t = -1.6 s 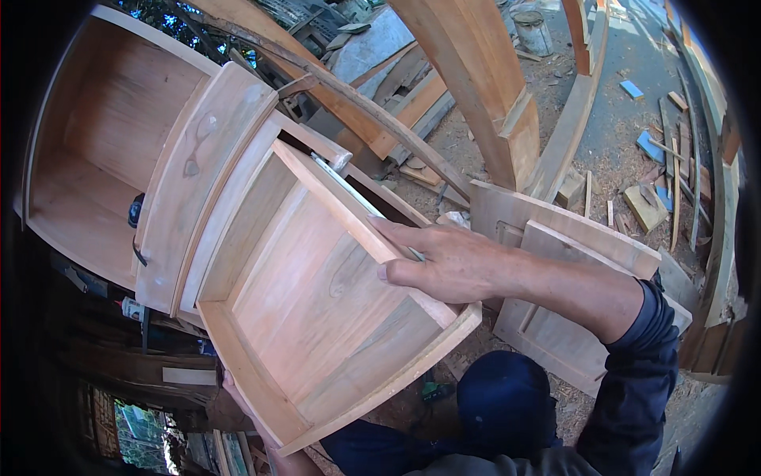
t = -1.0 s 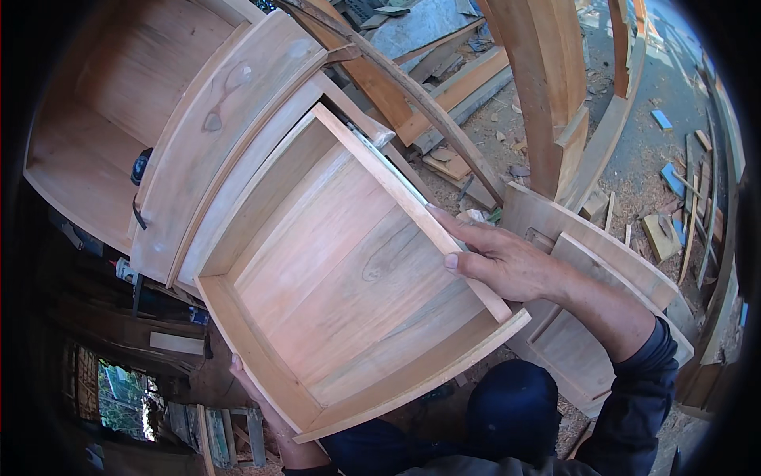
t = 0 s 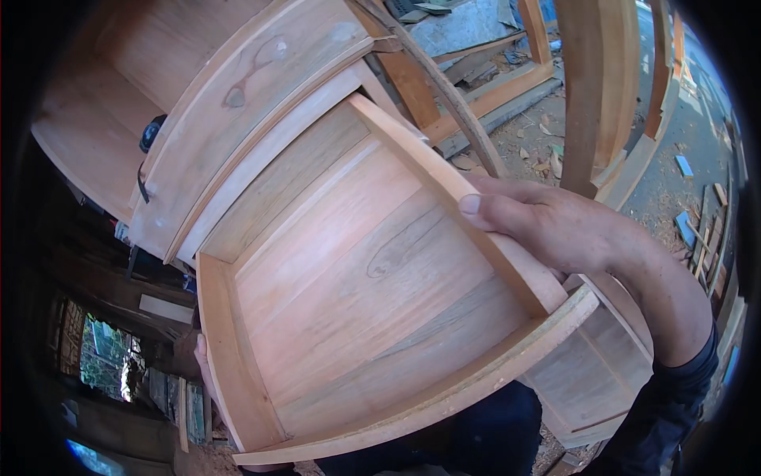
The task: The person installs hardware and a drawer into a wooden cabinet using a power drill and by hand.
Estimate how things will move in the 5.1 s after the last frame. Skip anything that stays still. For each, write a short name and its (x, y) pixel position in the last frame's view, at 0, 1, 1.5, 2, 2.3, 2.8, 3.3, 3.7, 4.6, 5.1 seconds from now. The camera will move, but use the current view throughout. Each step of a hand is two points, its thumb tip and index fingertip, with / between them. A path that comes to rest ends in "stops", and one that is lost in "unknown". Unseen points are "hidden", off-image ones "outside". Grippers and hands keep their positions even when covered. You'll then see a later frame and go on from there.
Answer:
wooden drawer: (369, 280) (382, 256) (384, 265) (388, 266) (385, 267) (367, 247) (345, 257) (316, 295) (277, 206) (293, 191)
left hand: (201, 332)/(229, 314) (223, 316)/(251, 292) (218, 306)/(250, 285) (245, 319)/(251, 288) (240, 312)/(253, 286) (220, 280)/(246, 260) (191, 319)/(232, 278) (217, 407)/(219, 372) (197, 278)/(169, 280) (243, 250)/(201, 242)
right hand: (478, 196)/(471, 181) (548, 144)/(550, 158) (538, 126)/(542, 155) (557, 200)/(555, 196) (535, 161)/(539, 174) (519, 130)/(527, 152) (471, 92)/(493, 122) (424, 76)/(461, 131) (368, 123)/(381, 68) (375, 125)/(406, 84)

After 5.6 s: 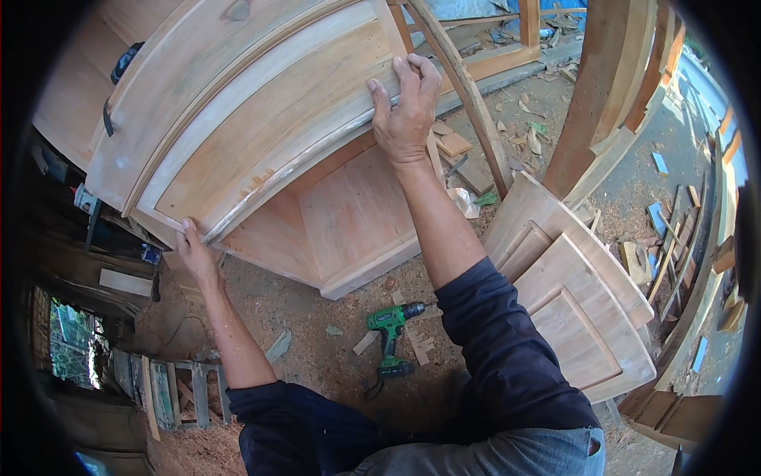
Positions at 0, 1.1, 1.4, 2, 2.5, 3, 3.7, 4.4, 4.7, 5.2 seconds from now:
wooden drawer: (279, 129) (286, 107) (290, 115) (309, 95) (309, 100) (303, 107) (299, 114) (308, 108) (302, 114) (305, 120)
left hand: (193, 217)/(185, 216) (215, 216)/(221, 181) (221, 238)/(225, 182) (324, 124)/(269, 74) (308, 168)/(254, 106) (282, 180)/(251, 108) (277, 182)/(258, 108) (292, 181)/(260, 106) (274, 184)/(264, 104) (275, 201)/(275, 123)
right hand: (375, 85)/(403, 58) (364, 127)/(336, 103) (366, 135)/(328, 106) (357, 106)/(374, 92) (355, 131)/(327, 105) (372, 142)/(338, 109) (363, 153)/(342, 135) (354, 161)/(342, 149) (355, 158)/(345, 147) (351, 163)/(343, 154)

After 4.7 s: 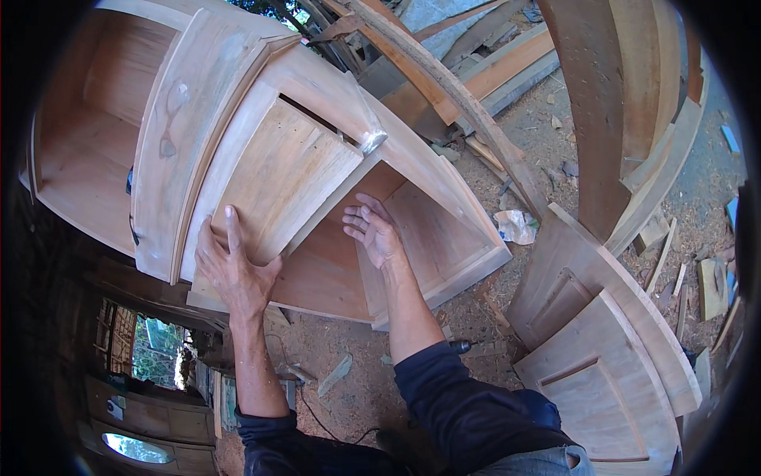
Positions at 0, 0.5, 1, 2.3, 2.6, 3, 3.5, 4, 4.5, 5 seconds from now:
wooden drawer: (278, 193) (279, 200) (278, 185) (274, 197) (270, 200) (275, 204) (282, 188) (282, 199) (276, 192) (271, 207)
left hand: (276, 257)/(227, 206) (276, 273)/(235, 226) (284, 255)/(235, 207) (222, 276)/(193, 268) (228, 271)/(193, 265) (230, 277)/(194, 268) (227, 277)/(193, 266) (243, 282)/(200, 263) (265, 270)/(223, 230) (261, 279)/(223, 233)
right hand: (363, 209)/(357, 196) (362, 214)/(357, 202) (361, 221)/(357, 210) (322, 103)/(345, 57) (305, 103)/(329, 54) (305, 109)/(318, 65) (454, 186)/(462, 171) (443, 272)/(459, 260) (417, 276)/(430, 257) (395, 278)/(410, 250)

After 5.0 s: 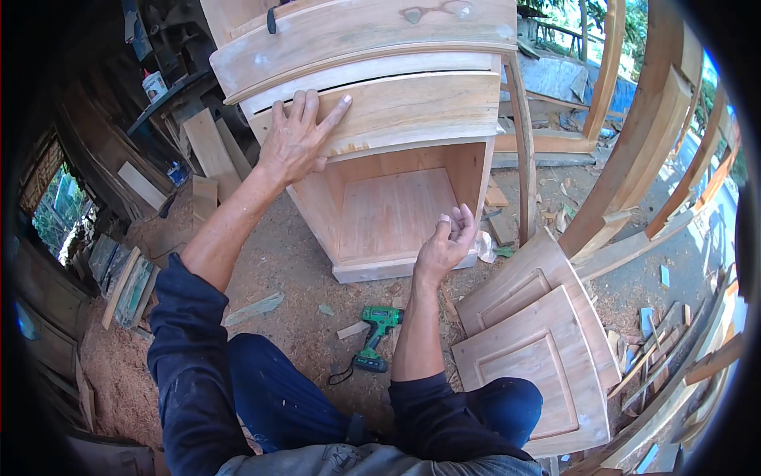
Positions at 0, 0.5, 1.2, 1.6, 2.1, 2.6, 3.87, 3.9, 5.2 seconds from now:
wooden drawer: (380, 113) (368, 155) (333, 114) (362, 115) (376, 113) (371, 109) (430, 102) (430, 101) (390, 104)
left hand: (322, 160)/(352, 98) (301, 236)/(324, 194) (260, 162)/(205, 133) (283, 144)/(255, 113) (287, 135)/(273, 103) (286, 132)/(274, 104) (365, 118)/(358, 81) (373, 115)/(364, 78) (362, 148)/(364, 80)
right hand: (449, 218)/(466, 206) (497, 237)/(532, 225) (480, 171)/(510, 153) (489, 111)/(510, 92) (484, 89)/(490, 71) (490, 90)/(490, 70) (402, 91)/(416, 57) (403, 90)/(422, 55) (472, 155)/(439, 122)

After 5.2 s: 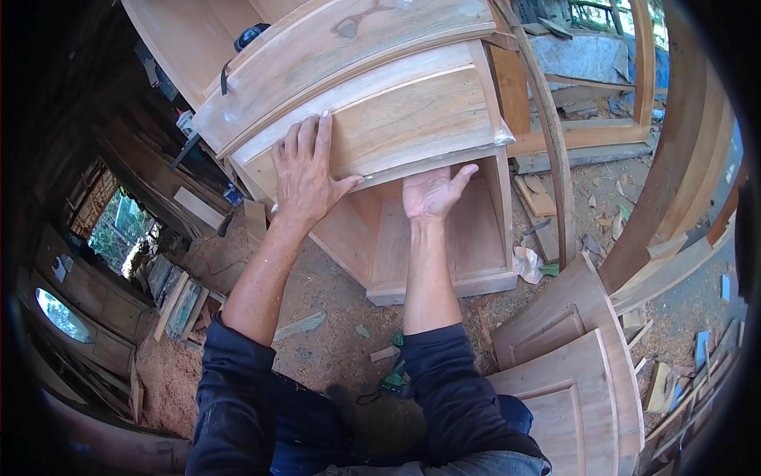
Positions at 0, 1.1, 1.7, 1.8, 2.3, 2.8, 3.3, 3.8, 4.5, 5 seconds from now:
wooden drawer: (375, 129) (378, 127) (366, 158) (374, 177) (354, 211) (364, 227) (414, 240) (383, 249) (401, 251) (392, 263)
left hand: (353, 181)/(329, 113) (352, 179)/(340, 102) (327, 222)/(324, 142) (326, 255)/(310, 177) (296, 376)/(297, 292) (307, 379)/(325, 365) (240, 283)/(217, 235) (241, 251)/(276, 247) (269, 282)/(302, 275) (276, 298)/(297, 284)
right hand: (484, 171)/(447, 134) (463, 148)/(424, 117) (521, 201)/(503, 190) (535, 197)/(517, 181) (504, 209)/(489, 197) (512, 253)/(500, 238) (523, 282)/(514, 266) (527, 299)/(519, 280) (540, 315)/(536, 295) (517, 304)/(517, 268)

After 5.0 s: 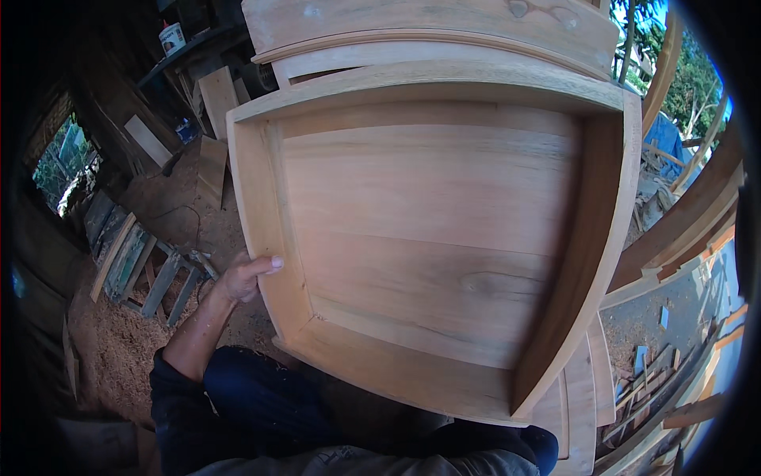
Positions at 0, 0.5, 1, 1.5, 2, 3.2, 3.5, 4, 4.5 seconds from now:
wooden drawer: (428, 238) (268, 277) (242, 313) (245, 320) (240, 272) stops
green cordless drill: (387, 348) (387, 348) (387, 348) (387, 348) (380, 327) (413, 216) (427, 138) (406, 127) (438, 104)
left hand: (273, 263)/(292, 246) (221, 296)/(230, 296) (200, 312)/(198, 310) (195, 309)/(188, 304) (281, 306)/(296, 288) (388, 241)/(395, 239) (426, 171)/(428, 171) (432, 130)/(436, 137) (447, 84)/(459, 95)
right hand: (546, 293)/(532, 262) (300, 251)/(288, 230) (291, 294)/(288, 309) (353, 335)/(360, 329) (411, 339)/(391, 315) (417, 227)/(394, 204) (433, 156)/(427, 127) (469, 153)/(476, 148) (499, 82)/(489, 79)

